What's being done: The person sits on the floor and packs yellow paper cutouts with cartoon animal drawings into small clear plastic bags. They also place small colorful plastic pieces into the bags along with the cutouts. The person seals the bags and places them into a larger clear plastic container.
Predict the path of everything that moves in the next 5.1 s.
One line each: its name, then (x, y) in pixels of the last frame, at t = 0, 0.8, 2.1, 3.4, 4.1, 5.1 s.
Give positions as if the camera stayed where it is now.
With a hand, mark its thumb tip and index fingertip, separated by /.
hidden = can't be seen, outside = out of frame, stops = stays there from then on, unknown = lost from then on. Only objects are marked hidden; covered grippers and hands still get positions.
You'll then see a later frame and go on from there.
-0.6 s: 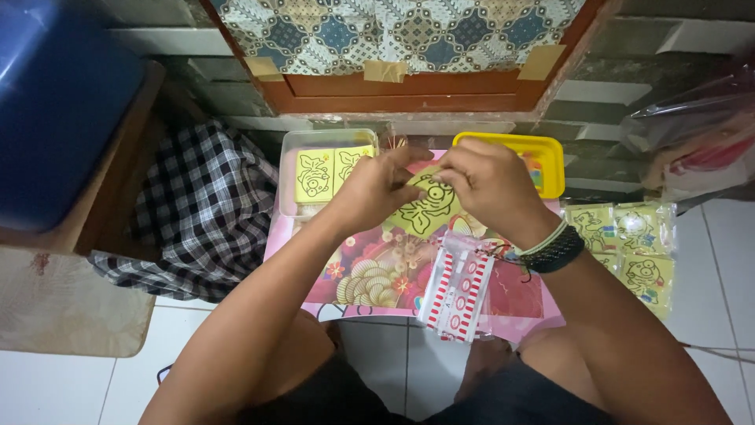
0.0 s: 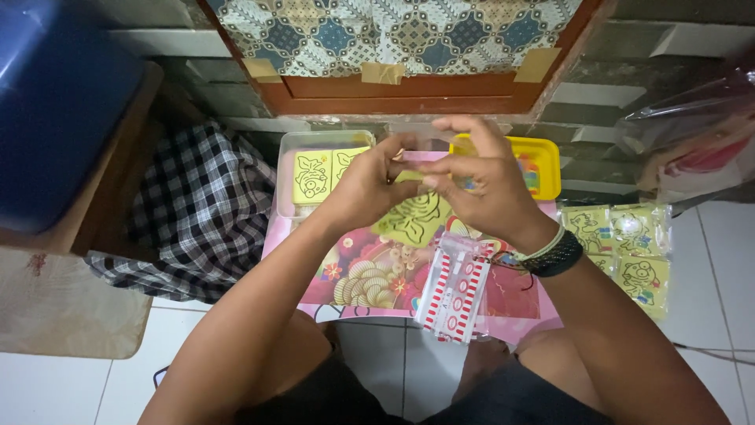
yellow fish card in clear plastic bag: (415, 210) (422, 155) (394, 129) (397, 125) (421, 137) (405, 131)
small bunch of colorful plastic pieces: hidden hidden hidden (512, 99) (491, 137) (503, 115)
left hand: (417, 191)/(421, 149) (408, 177)/(396, 150) (372, 139)/(365, 118) (375, 137)/(367, 118) (396, 144)/(391, 124) (383, 140)/(378, 122)
right hand: (423, 178)/(423, 173) (466, 143)/(470, 141) (498, 174)/(502, 175) (530, 104)/(533, 91) (506, 138)/(505, 120) (521, 109)/(522, 108)

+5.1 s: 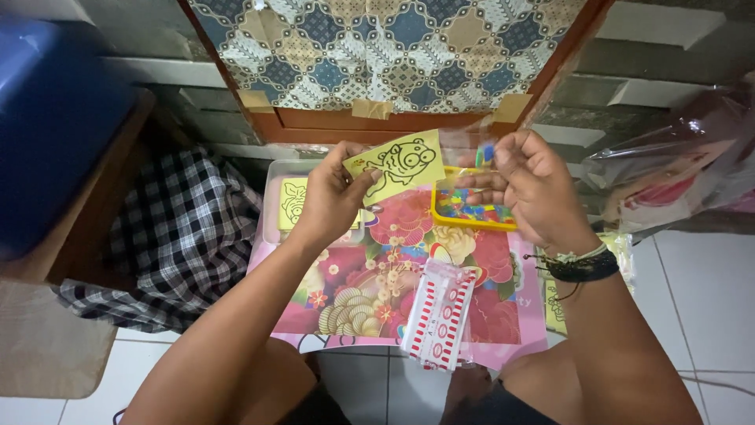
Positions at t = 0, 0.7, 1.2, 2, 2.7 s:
yellow fish card in clear plastic bag: (398, 166) (415, 188) (422, 194) (410, 185) (411, 171)
small bunch of colorful plastic pieces: (485, 155) (448, 182) (427, 185) (410, 188) (396, 197)
left hand: (376, 174)/(372, 157) (396, 192)/(394, 174) (408, 191)/(400, 183) (405, 185)/(393, 175) (381, 165)/(383, 160)
right hand: (500, 150)/(501, 149) (470, 180)/(465, 168) (455, 185)/(456, 174) (436, 205)/(428, 190) (451, 173)/(447, 174)

